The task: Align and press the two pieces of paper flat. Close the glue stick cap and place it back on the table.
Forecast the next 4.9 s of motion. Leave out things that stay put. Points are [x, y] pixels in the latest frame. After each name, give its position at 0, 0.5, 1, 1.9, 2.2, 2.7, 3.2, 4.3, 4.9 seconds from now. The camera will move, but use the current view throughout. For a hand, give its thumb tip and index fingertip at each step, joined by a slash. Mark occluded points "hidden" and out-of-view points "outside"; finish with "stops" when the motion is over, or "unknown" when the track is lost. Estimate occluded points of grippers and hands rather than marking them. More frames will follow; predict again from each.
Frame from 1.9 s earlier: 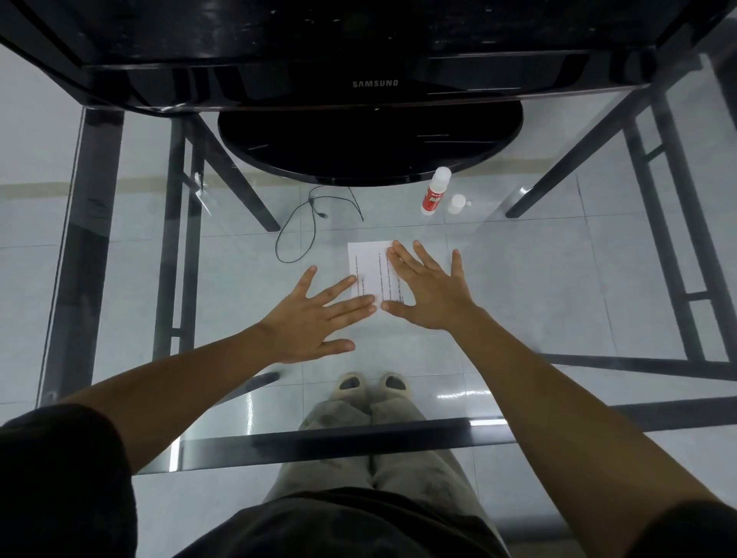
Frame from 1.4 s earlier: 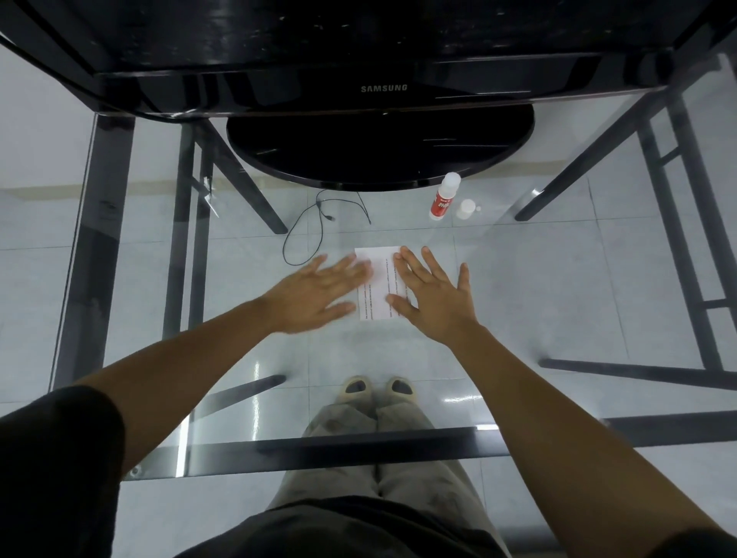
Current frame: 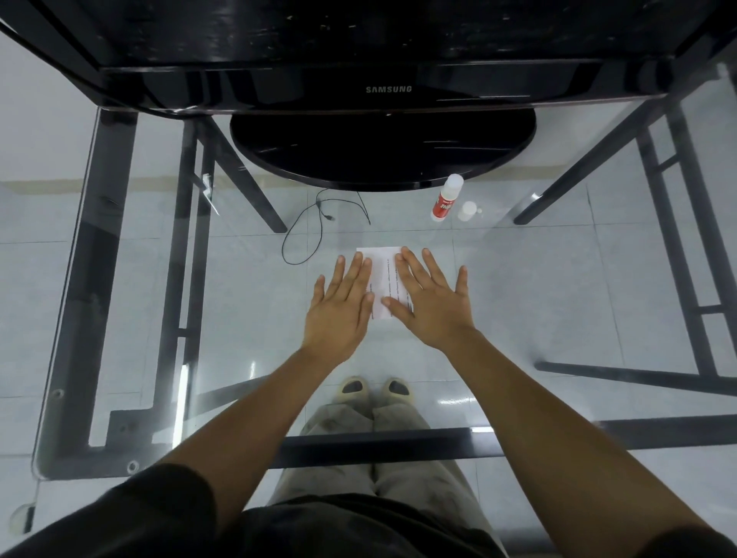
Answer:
red and white glue stick: [447, 198] [447, 198] [447, 198] [447, 198] [447, 198] [447, 198] [447, 198] [432, 149] [432, 7]
left hand: [369, 291]/[362, 256] [368, 287]/[357, 252] [366, 287]/[357, 251] [367, 288]/[356, 251] [366, 287]/[357, 251] [366, 288]/[354, 251] [368, 244]/[353, 210] [425, 165]/[425, 154] [411, 81]/[383, 39]
right hand: [386, 297]/[401, 253] [394, 289]/[403, 252] [383, 327]/[388, 286] [382, 302]/[391, 262] [390, 295]/[400, 255] [391, 284]/[407, 248] [443, 276]/[462, 243] [471, 208]/[472, 196] outside

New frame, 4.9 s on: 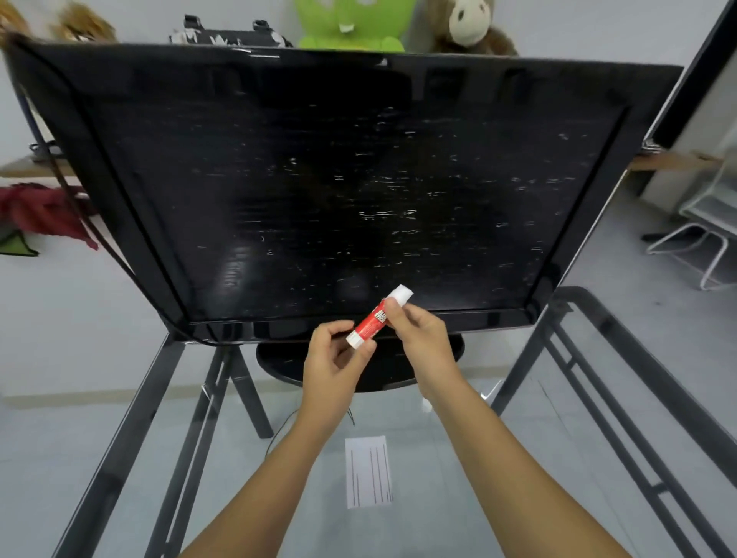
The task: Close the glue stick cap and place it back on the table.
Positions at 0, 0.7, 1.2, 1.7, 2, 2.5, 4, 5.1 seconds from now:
red and white glue stick: [379, 316] [385, 303] [378, 300] [375, 303] [372, 305] [382, 301] [357, 356] [378, 321]
small white glue cap: [426, 405] [426, 405] [426, 405] [426, 405] [426, 405] [426, 405] [414, 365] [410, 295]
left hand: [373, 342]/[360, 328] [360, 316]/[371, 322] [362, 322]/[367, 319] [358, 321]/[365, 327] [350, 316]/[360, 348] [362, 321]/[371, 329] [355, 380]/[340, 356] [373, 345]/[361, 314]
right hand: [382, 304]/[373, 309] [395, 288]/[383, 293] [392, 285]/[380, 287] [386, 285]/[378, 291] [385, 285]/[373, 296] [394, 283]/[380, 293] [416, 369]/[414, 350] [412, 299]/[406, 278]

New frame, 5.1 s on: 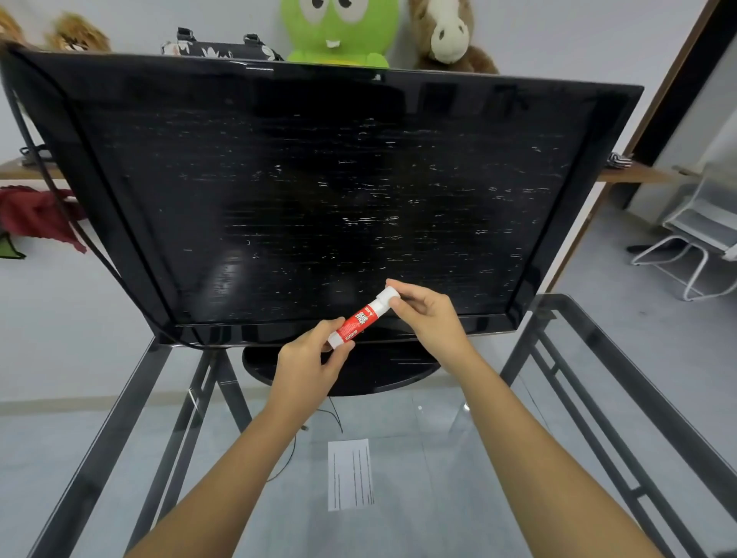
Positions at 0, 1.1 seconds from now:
red and white glue stick: [358, 322] [383, 398]
small white glue cap: [388, 297] [387, 388]
left hand: [352, 345]/[341, 315] [331, 408]/[317, 384]
right hand: [391, 301]/[386, 281] [379, 400]/[379, 389]

